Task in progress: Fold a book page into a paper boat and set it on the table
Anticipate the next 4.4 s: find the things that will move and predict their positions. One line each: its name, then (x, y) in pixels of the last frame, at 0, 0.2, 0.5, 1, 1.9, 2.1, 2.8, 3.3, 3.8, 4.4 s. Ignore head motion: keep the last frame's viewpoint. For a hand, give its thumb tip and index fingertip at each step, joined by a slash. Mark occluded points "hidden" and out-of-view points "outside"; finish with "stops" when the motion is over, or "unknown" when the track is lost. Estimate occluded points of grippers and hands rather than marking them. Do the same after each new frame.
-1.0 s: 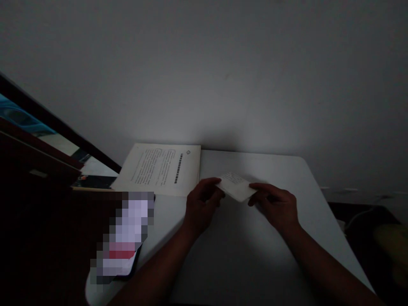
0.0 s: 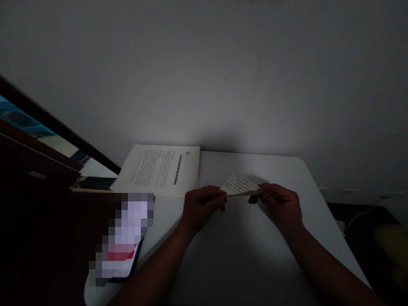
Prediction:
folded printed book page: (238, 185) (237, 186) (237, 188) (238, 194) (235, 196) (235, 196) (236, 200) (234, 200) (232, 195) (226, 188)
left hand: (226, 199)/(226, 197) (224, 194)/(224, 195) (224, 195)/(222, 203) (228, 200)/(219, 205) (225, 192)/(224, 198) (226, 193)/(226, 199) (229, 196)/(228, 205) (230, 198)/(229, 208) (227, 193)/(223, 206) (220, 186)/(218, 198)
right hand: (260, 196)/(258, 192) (259, 192)/(256, 194) (254, 191)/(256, 199) (253, 195)/(258, 202) (238, 203)/(237, 205) (240, 202)/(238, 203) (242, 202)/(243, 211) (240, 205)/(241, 214) (236, 205)/(237, 214) (232, 208)/(233, 216)

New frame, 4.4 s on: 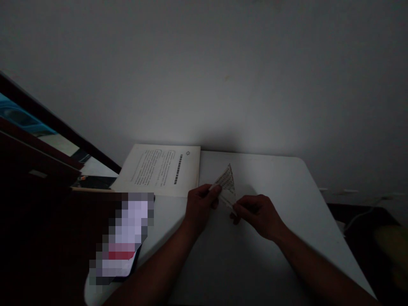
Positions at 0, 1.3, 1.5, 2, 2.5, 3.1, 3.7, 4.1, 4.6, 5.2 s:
folded printed book page: (226, 188) (233, 220) (233, 222) (233, 229) (233, 229) (234, 230) (237, 230) (238, 245) (238, 244) (234, 240)
left hand: (220, 186)/(218, 197) (240, 214)/(236, 212) (239, 213)/(235, 214) (238, 212)/(232, 212) (235, 204)/(223, 214) (234, 202)/(231, 214) (235, 203)/(234, 214) (243, 215)/(246, 228) (242, 213)/(236, 226) (238, 207)/(233, 221)
right hand: (232, 207)/(232, 216) (237, 216)/(249, 227) (236, 217)/(247, 227) (237, 221)/(250, 232) (237, 219)/(249, 229) (236, 213)/(244, 225) (239, 206)/(243, 220) (242, 209)/(244, 220) (241, 207)/(247, 221) (237, 218)/(245, 225)

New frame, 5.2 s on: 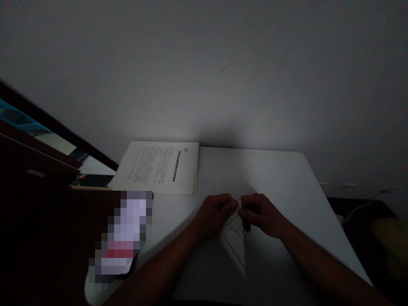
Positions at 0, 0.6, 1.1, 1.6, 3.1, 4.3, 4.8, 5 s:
folded printed book page: (234, 236) (236, 230) (235, 226) (235, 224) (239, 208) (226, 199) stops
left hand: (237, 203)/(233, 217) (236, 197)/(241, 218) (235, 195)/(234, 213) (232, 194)/(227, 211) (235, 204)/(232, 212) (230, 193)/(223, 207) (224, 184)/(219, 199) (224, 184)/(220, 199)
right hand: (237, 214)/(245, 221) (241, 205)/(239, 216) (239, 208)/(239, 220) (237, 216)/(240, 225) (248, 207)/(246, 211) (238, 207)/(240, 213) (236, 207)/(236, 211) (235, 208)/(234, 214)

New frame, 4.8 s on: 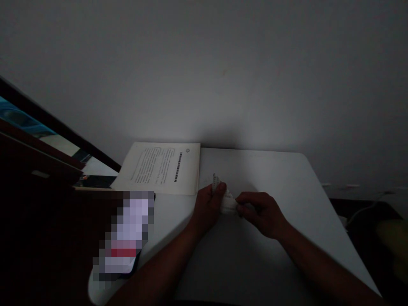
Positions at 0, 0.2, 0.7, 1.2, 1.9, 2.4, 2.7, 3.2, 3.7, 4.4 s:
folded printed book page: (225, 198) (225, 199) (216, 194) (219, 191) (232, 189) (240, 196) (240, 200) (243, 194) (234, 189) (230, 188)
left hand: (225, 184)/(220, 199) (225, 185)/(220, 200) (213, 182)/(209, 199) (215, 182)/(212, 183) (226, 199)/(225, 182) (240, 206)/(240, 211) (244, 210)/(240, 217) (241, 205)/(233, 213) (224, 187)/(223, 183) (226, 188)/(220, 178)
right hand: (237, 208)/(237, 212) (236, 209)/(235, 215) (236, 204)/(239, 214) (239, 200)/(242, 213) (242, 196)/(238, 201) (243, 195)/(242, 201) (243, 194)/(242, 201) (245, 191)/(244, 198) (239, 196)/(233, 195) (234, 201)/(231, 191)

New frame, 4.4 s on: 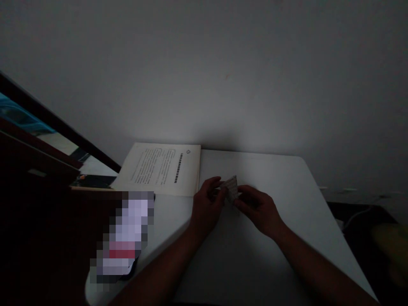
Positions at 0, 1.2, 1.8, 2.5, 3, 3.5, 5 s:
folded printed book page: (230, 190) (230, 191) (231, 194) (230, 192) (232, 193) (241, 193) (243, 202)
left hand: (226, 189)/(221, 179) (234, 196)/(229, 186) (232, 196)/(229, 186) (236, 201)/(228, 185) (235, 201)/(227, 185) (232, 198)/(229, 185) (241, 212)/(237, 192)
right hand: (234, 202)/(231, 192) (235, 203)/(231, 188) (236, 202)/(234, 191) (237, 201)/(237, 197) (240, 201)/(237, 200) (241, 203)/(229, 196) (250, 205)/(236, 207)

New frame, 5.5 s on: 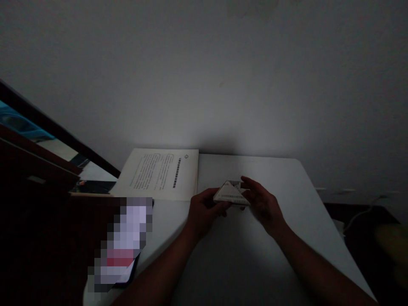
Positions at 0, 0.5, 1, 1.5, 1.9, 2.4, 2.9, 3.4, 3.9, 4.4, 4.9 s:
folded printed book page: (230, 195) (230, 193) (229, 200) (233, 206) (237, 204) (239, 196) (235, 188) (230, 192) (231, 193) (232, 194) (235, 194)
left hand: (231, 204)/(227, 193) (231, 202)/(228, 197) (232, 202)/(232, 201) (236, 208)/(237, 206) (233, 203)/(242, 201) (228, 200)/(234, 189) (227, 190)/(228, 190) (226, 191)/(226, 195) (224, 189)/(231, 193) (225, 189)/(231, 193) (228, 193)/(236, 193)
right hand: (256, 204)/(243, 179) (244, 194)/(244, 193) (242, 195)/(241, 196) (242, 198)/(242, 200) (245, 196)/(242, 194) (249, 191)/(244, 190) (249, 191)/(246, 189) (239, 196)/(231, 193) (239, 193)/(233, 196) (240, 192)/(233, 195) (243, 192)/(239, 196)

